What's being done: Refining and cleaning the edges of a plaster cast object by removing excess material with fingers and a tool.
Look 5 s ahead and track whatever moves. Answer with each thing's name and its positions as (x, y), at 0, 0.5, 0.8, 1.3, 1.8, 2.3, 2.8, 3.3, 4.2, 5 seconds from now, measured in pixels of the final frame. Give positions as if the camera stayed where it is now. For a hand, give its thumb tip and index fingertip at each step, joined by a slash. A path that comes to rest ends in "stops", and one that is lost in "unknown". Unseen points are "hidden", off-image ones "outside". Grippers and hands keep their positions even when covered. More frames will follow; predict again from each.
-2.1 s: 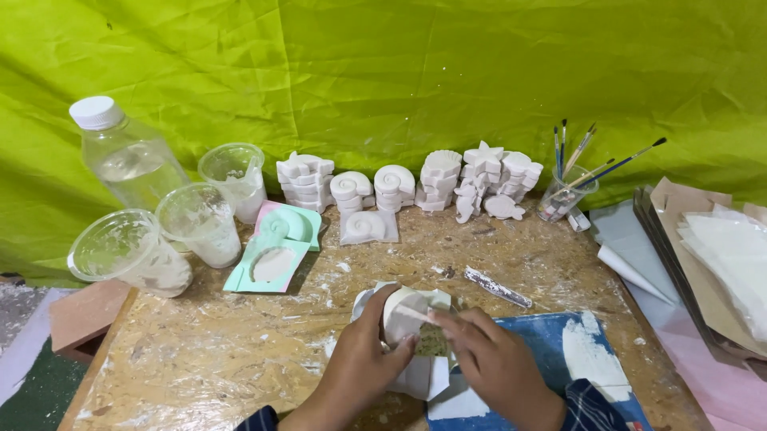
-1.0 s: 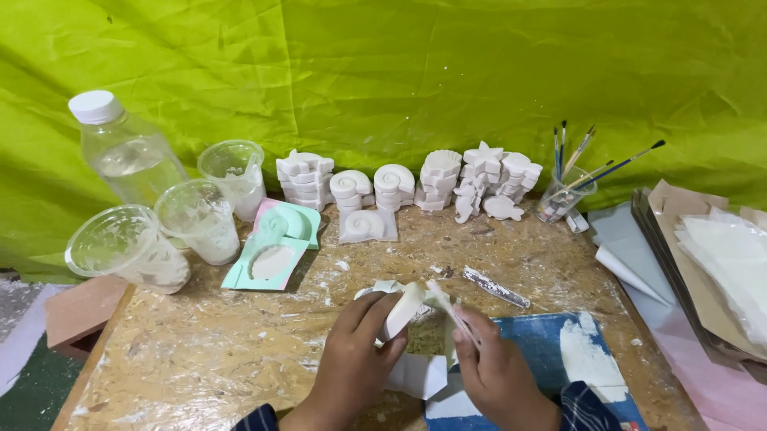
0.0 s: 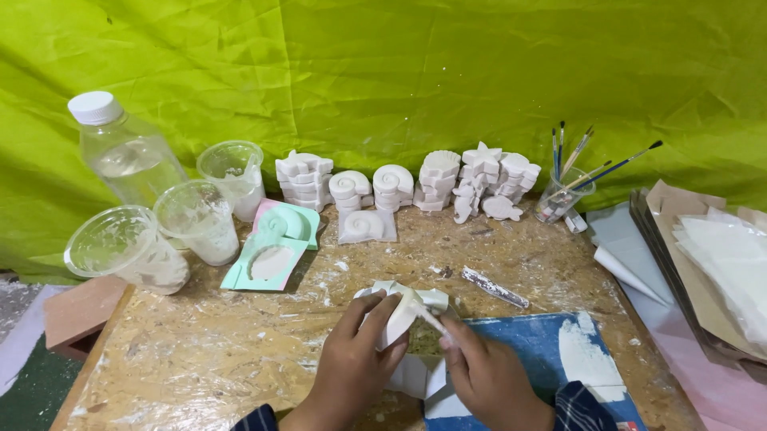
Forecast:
flat wooden scraping stick: (434, 323) (431, 333) (426, 336) (409, 351) (413, 345) (442, 317) hidden hidden (508, 333) (508, 333)
left hand: (403, 333)/(395, 298) (402, 335)/(393, 303) (398, 332)/(391, 300) (389, 344)/(389, 300) (396, 335)/(388, 298) (396, 329)/(390, 299) (409, 340)/(410, 305) (403, 340)/(408, 305) (412, 337)/(413, 308) (408, 341)/(399, 312)
right hand: (449, 350)/(442, 314) (444, 356)/(436, 327) (441, 357)/(434, 333) (432, 373)/(418, 349) (433, 367)/(421, 341) (461, 341)/(454, 312) (452, 326)/(445, 264) (445, 364)/(420, 311) (434, 369)/(407, 333) (427, 371)/(409, 317)

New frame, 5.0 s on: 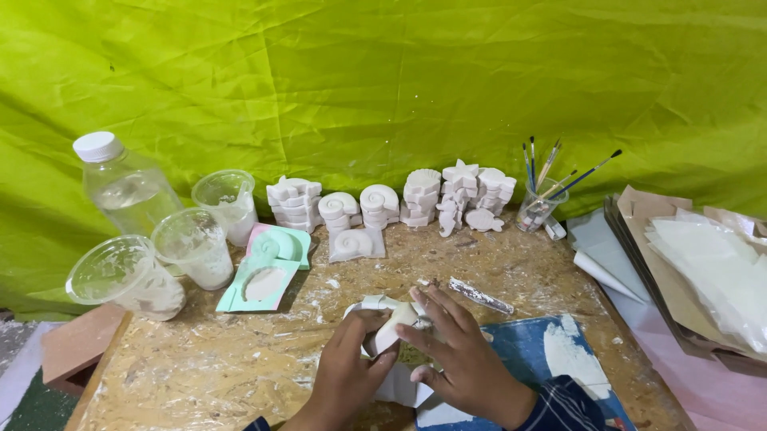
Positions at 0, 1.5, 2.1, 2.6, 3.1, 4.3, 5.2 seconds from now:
white spiral shell plaster cast: (392, 328) (415, 329) (412, 334) (414, 345) (404, 336) (395, 334) (384, 324)
left hand: (396, 349)/(386, 322) (346, 311)/(383, 322) (391, 326)/(394, 296) (414, 363)/(407, 324) (408, 352)/(392, 326) (399, 346)/(380, 323) (389, 334)/(372, 312)
right hand: (413, 375)/(395, 324) (430, 333)/(443, 278) (426, 343)/(435, 288) (454, 347)/(415, 307) (450, 354)/(427, 295) (437, 367)/(412, 310) (430, 338)/(436, 332)

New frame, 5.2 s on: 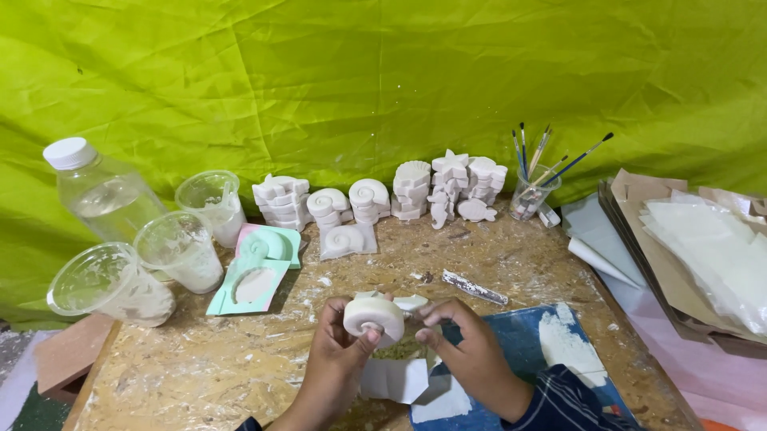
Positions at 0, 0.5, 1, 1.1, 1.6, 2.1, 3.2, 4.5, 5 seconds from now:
white spiral shell plaster cast: (373, 321) (383, 324) (386, 325) (390, 328) (401, 342) (401, 345) (398, 340) (389, 358) (384, 355)
left hand: (378, 330)/(361, 309) (388, 337)/(370, 318) (390, 337)/(377, 304) (395, 340)/(387, 308) (404, 354)/(388, 324) (409, 361)/(384, 304) (406, 355)/(378, 303) (389, 354)/(397, 311) (383, 354)/(388, 307)
right hand: (419, 332)/(426, 326) (426, 370)/(422, 304) (426, 355)/(420, 288) (438, 371)/(431, 302) (436, 372)/(428, 301) (436, 353)/(425, 292) (417, 342)/(414, 330) (446, 379)/(408, 338) (432, 335)/(425, 321)

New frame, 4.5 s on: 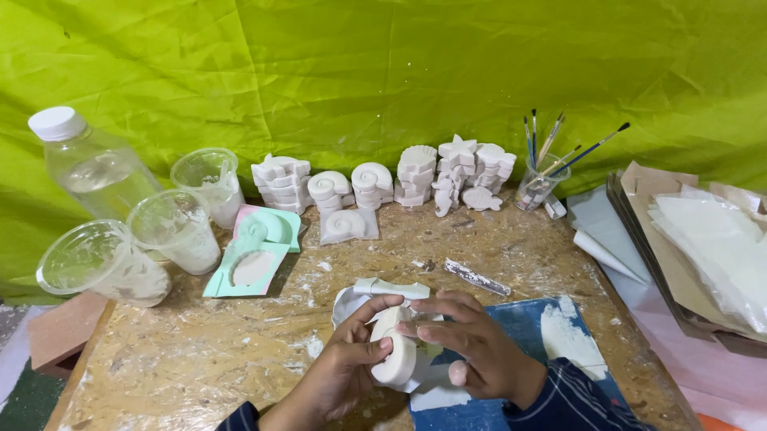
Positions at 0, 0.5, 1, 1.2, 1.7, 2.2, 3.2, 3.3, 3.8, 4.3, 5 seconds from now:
white spiral shell plaster cast: (393, 347) (388, 344) (389, 344) (390, 345) (391, 345) (391, 344) (394, 351) (395, 354) (390, 345) (386, 338) (379, 321)
left hand: (394, 344)/(401, 300) (388, 344)/(393, 295) (388, 344)/(393, 297) (390, 347)/(394, 299) (390, 346)/(394, 297) (392, 345)/(394, 296) (394, 354)/(399, 299) (396, 358)/(399, 300) (391, 345)/(388, 293) (390, 344)/(381, 291) (394, 333)/(378, 295)
right hand: (454, 373)/(416, 329) (438, 326)/(431, 312) (434, 317)/(436, 281) (434, 316)/(429, 286) (449, 295)/(437, 268) (455, 296)/(460, 261) (434, 340)/(426, 290) (434, 343)/(430, 301) (447, 379)/(440, 308) (453, 394)/(436, 342) (449, 344)/(436, 284)

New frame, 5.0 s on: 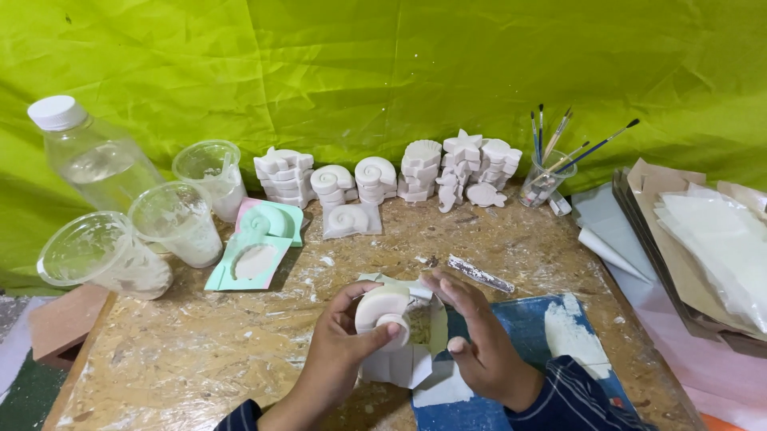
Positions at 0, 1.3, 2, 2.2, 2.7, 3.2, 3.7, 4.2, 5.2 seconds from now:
white spiral shell plaster cast: (382, 317) (391, 317) (394, 324) (393, 329) (391, 328) (391, 326) (397, 326) (401, 313) (447, 313)
left hand: (397, 329)/(381, 290) (406, 334)/(390, 313) (410, 337)/(404, 305) (411, 335)/(403, 302) (408, 334)/(404, 303) (408, 330)/(405, 300) (411, 346)/(405, 294) (386, 313)/(391, 280) (380, 335)/(395, 293)
right hand: (453, 341)/(441, 281) (444, 372)/(437, 302) (429, 362)/(396, 309) (437, 333)/(419, 270) (423, 356)/(393, 319) (432, 336)/(412, 275) (432, 345)/(398, 321) (423, 353)/(390, 304) (425, 338)/(436, 274)

